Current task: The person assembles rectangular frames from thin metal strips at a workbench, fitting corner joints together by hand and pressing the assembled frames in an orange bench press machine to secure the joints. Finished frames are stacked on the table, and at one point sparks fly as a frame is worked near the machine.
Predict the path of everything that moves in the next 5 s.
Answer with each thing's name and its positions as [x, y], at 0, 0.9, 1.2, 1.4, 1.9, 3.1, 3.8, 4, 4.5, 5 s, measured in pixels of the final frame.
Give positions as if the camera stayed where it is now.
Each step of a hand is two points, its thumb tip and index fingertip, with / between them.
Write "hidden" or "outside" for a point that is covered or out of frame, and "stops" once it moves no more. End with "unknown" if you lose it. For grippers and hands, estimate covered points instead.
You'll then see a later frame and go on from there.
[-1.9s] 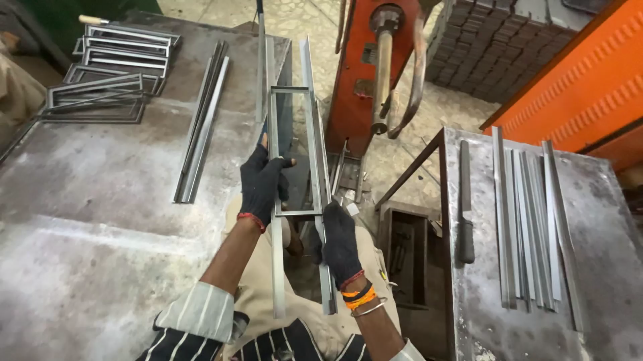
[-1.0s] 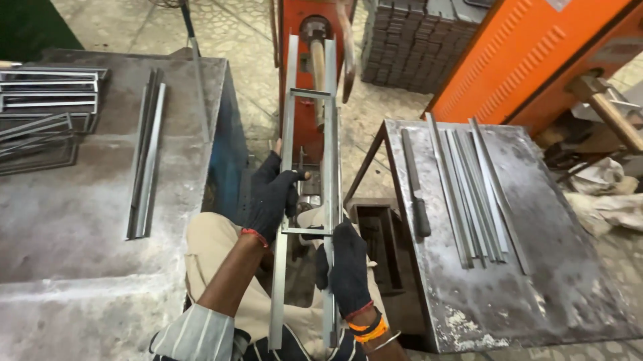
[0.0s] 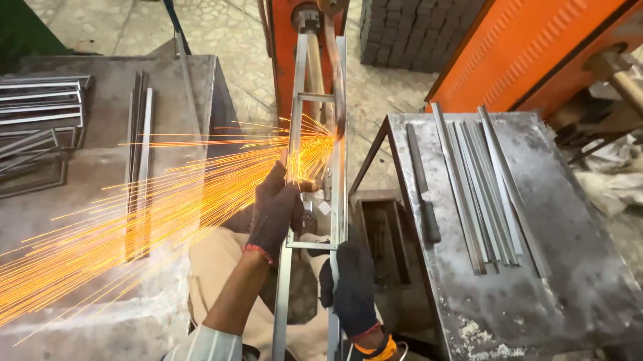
rectangular metal frame with long rails: [315, 170] [324, 95] [322, 79] [323, 86] [315, 139] [291, 180] [219, 196] [160, 212] [12, 349] outside
flat metal gauge plate with rod: [344, 191] hidden hidden hidden hidden [324, 184] [250, 189] [224, 228] [221, 243] [234, 236]
left hand: [300, 181]/[291, 147] [311, 112]/[313, 103] [309, 95]/[309, 93] [316, 106]/[315, 95] [300, 162]/[298, 140] [271, 216]/[268, 187] [219, 229]/[205, 204] [176, 236]/[173, 229] outside [117, 270]/[116, 271]
right hand: [347, 242]/[327, 276] [358, 141]/[338, 161] [355, 118]/[336, 139] [354, 130]/[338, 149] [347, 206]/[326, 217] [308, 251]/[301, 240] [254, 220]/[270, 227] [239, 255]/[259, 256] [233, 267]/[228, 258] [238, 254]/[227, 252]

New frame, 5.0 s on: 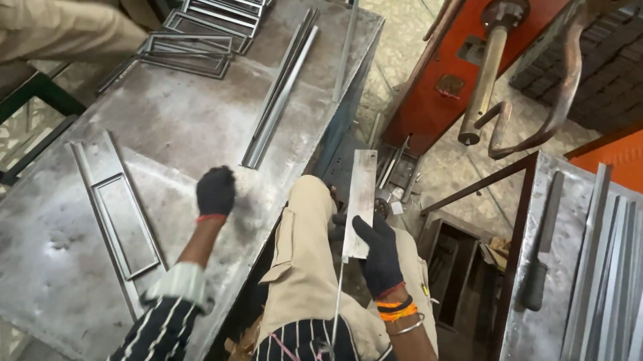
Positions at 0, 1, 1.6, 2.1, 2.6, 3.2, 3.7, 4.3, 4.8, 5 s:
flat metal gauge plate with rod: [360, 203] [362, 208] [361, 213] [364, 215] [384, 216] [439, 228] [429, 223] [387, 218] [367, 230] [369, 215]
long metal angle strip: [286, 97] [286, 97] [289, 101] [292, 128] [341, 142] [529, 231] [583, 270] stops
long metal angle strip: hidden hidden [299, 102] [299, 102] [299, 102] [299, 102] [299, 102] [299, 102] [296, 156] [305, 144]
left hand: [231, 177]/[230, 177] [267, 166]/[261, 164] [252, 175]/[249, 177] [260, 186]/[262, 195] [327, 186]/[331, 181] [488, 271]/[490, 262] [451, 263]/[459, 264] [266, 150]/[255, 141] [293, 205]/[290, 199] [308, 167]/[311, 168]
right hand: [358, 220]/[345, 213] [358, 225]/[351, 219] [358, 228]/[348, 223] [363, 229]/[351, 223] [381, 232]/[368, 223] [435, 248]/[422, 227] [424, 244]/[417, 226] [382, 234]/[373, 226] [365, 242]/[357, 235] [365, 232]/[360, 223]

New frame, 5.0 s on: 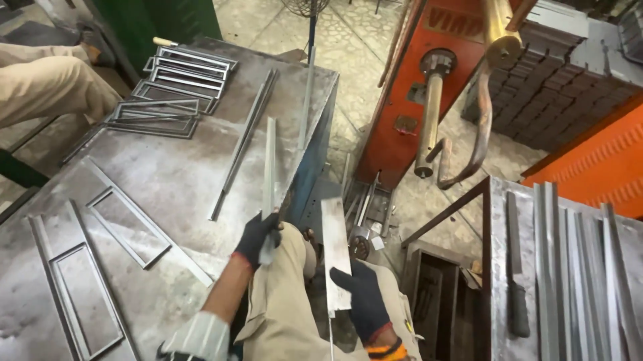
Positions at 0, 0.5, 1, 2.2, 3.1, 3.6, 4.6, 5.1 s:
flat metal gauge plate with rod: [337, 253] [352, 203] [371, 183] [279, 227] [315, 216] [323, 209] [370, 214] [423, 222]
long metal angle strip: [269, 191] [341, 166] [361, 193] [275, 243] [309, 239] [317, 232] [366, 224] [413, 236]
rectangular metal frame with long rails: [129, 228] [129, 228] [129, 228] [129, 228] [162, 250] [257, 172] [354, 213] [411, 226]
left hand: [275, 212]/[279, 212] [331, 233]/[337, 237] [330, 239]/[338, 251] [218, 206]/[193, 205] [157, 236]/[165, 228] [246, 176]/[239, 154] [333, 214]/[324, 186] [372, 219]/[362, 183]
right hand: [334, 271]/[329, 262] [342, 226]/[355, 223] [359, 204]/[377, 190] [303, 253]/[280, 282] [334, 245]/[308, 274] [337, 249]/[313, 274] [374, 257]/[364, 258] [420, 274]/[396, 286]

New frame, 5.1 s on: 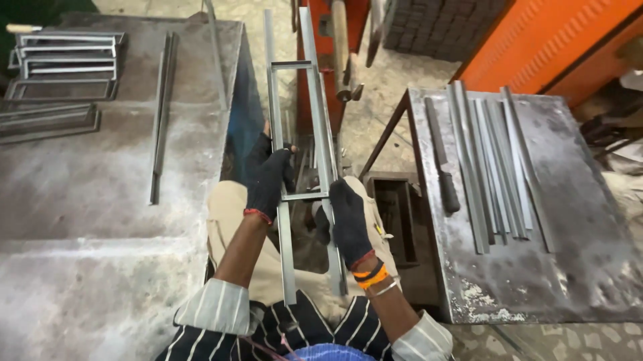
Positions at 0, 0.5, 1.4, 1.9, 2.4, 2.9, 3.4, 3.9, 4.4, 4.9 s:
flat metal gauge plate with rod: [329, 135] [363, 143] [376, 124] [371, 103] [375, 97] [374, 60] [369, 108] [358, 152] [348, 145] [257, 165]
long metal angle strip: [323, 150] [353, 163] [365, 136] [363, 111] [366, 100] [367, 68] [358, 120] [347, 163] [336, 161] [249, 164]
rectangular metal frame with long rails: [299, 131] [333, 134] [346, 109] [343, 86] [347, 76] [348, 46] [339, 101] [328, 142] [319, 135] [220, 155]
left hand: [288, 149]/[271, 119] [318, 152]/[307, 119] [333, 133]/[321, 95] [328, 104]/[322, 75] [331, 99]/[332, 85] [336, 69]/[332, 71] [321, 123]/[324, 106] [307, 167]/[313, 157] [296, 159]/[300, 140] [225, 173]/[224, 171]
right hand: [338, 182]/[323, 200] [361, 196]/[347, 219] [371, 174]/[357, 202] [372, 143]/[347, 163] [377, 129]/[354, 150] [377, 89]/[363, 106] [359, 160]/[349, 157] [335, 213]/[329, 199] [329, 204]/[324, 190] [269, 197]/[285, 204]

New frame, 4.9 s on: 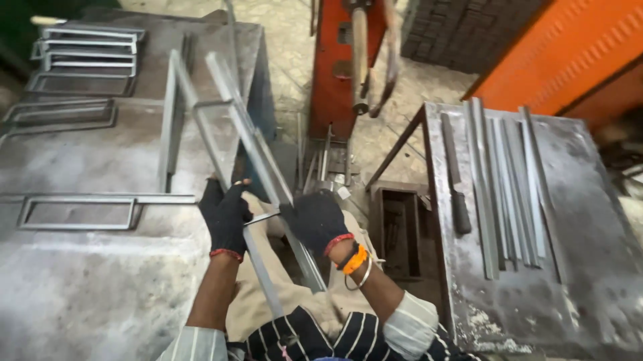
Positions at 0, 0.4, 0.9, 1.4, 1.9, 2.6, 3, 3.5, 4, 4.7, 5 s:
flat metal gauge plate with rod: [273, 175] [228, 264] [260, 174] [288, 192] [282, 198] [284, 195] [297, 160] [327, 133] [275, 169] [260, 194] [267, 189]
long metal angle strip: [264, 172] [76, 258] [45, 301] stops
rectangular metal frame with long rails: [237, 162] [53, 275] [33, 321] stops
long metal angle strip: [168, 125] [168, 125] [168, 125] [166, 121] [165, 129] [214, 140] [279, 115] [316, 136] [271, 184] [267, 212] [273, 208]
rectangular metal frame with long rails: [78, 213] [78, 213] [78, 213] [78, 213] [78, 213] [78, 213] [78, 213] [78, 213] [78, 213] [72, 235] [122, 233]
left hand: [240, 182]/[239, 179] [76, 284]/[61, 291] [144, 239]/[123, 231] [163, 195]/[137, 183] [155, 204]/[152, 205] [234, 176]/[240, 182] [285, 186]/[292, 184] [301, 187]/[311, 200] [256, 149]/[267, 145] [151, 232]/[112, 230] [151, 230]/[135, 210]
right hand: [283, 209]/[298, 216] [254, 278]/[259, 269] [261, 204]/[253, 185] [287, 211]/[284, 201] [283, 216]/[278, 208] [283, 208]/[282, 200] [292, 183]/[306, 175] [319, 154]/[333, 141] [300, 206]/[297, 192] [293, 206]/[272, 227] [297, 200]/[276, 229]

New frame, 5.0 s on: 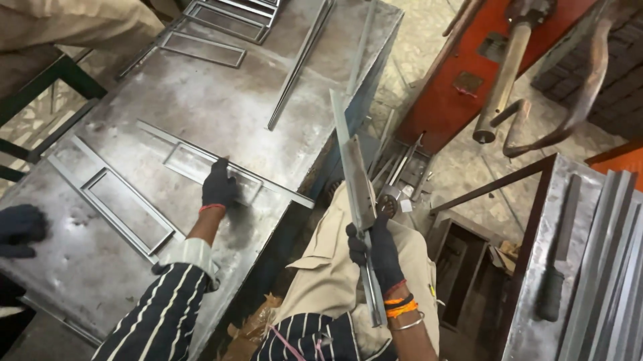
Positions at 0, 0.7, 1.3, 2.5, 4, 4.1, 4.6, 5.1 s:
flat metal gauge plate with rod: [358, 188] [371, 184] [378, 179] [492, 207] [558, 182] [556, 188] [570, 133] [541, 182]
long metal angle strip: [357, 209] [367, 205] [367, 195] [472, 218] [541, 188] [535, 198] [553, 140] [521, 186]
rectangular metal frame with long rails: [214, 173] [235, 141] [350, 127] [497, 197] [587, 156] [586, 162] [592, 105] [569, 167]
left hand: [234, 178]/[228, 156] [243, 130]/[241, 123] [343, 106]/[339, 87] [440, 186]/[445, 154] [490, 171]/[488, 171] [493, 169]/[493, 169] [514, 117]/[510, 121] [490, 170]/[496, 162]
right hand: [384, 211]/[351, 230] [396, 210]/[359, 231] [387, 219]/[357, 233] [479, 266]/[430, 254] [541, 223]/[503, 229] [542, 230]/[500, 236] [559, 174]/[524, 187] [510, 238]/[504, 222]

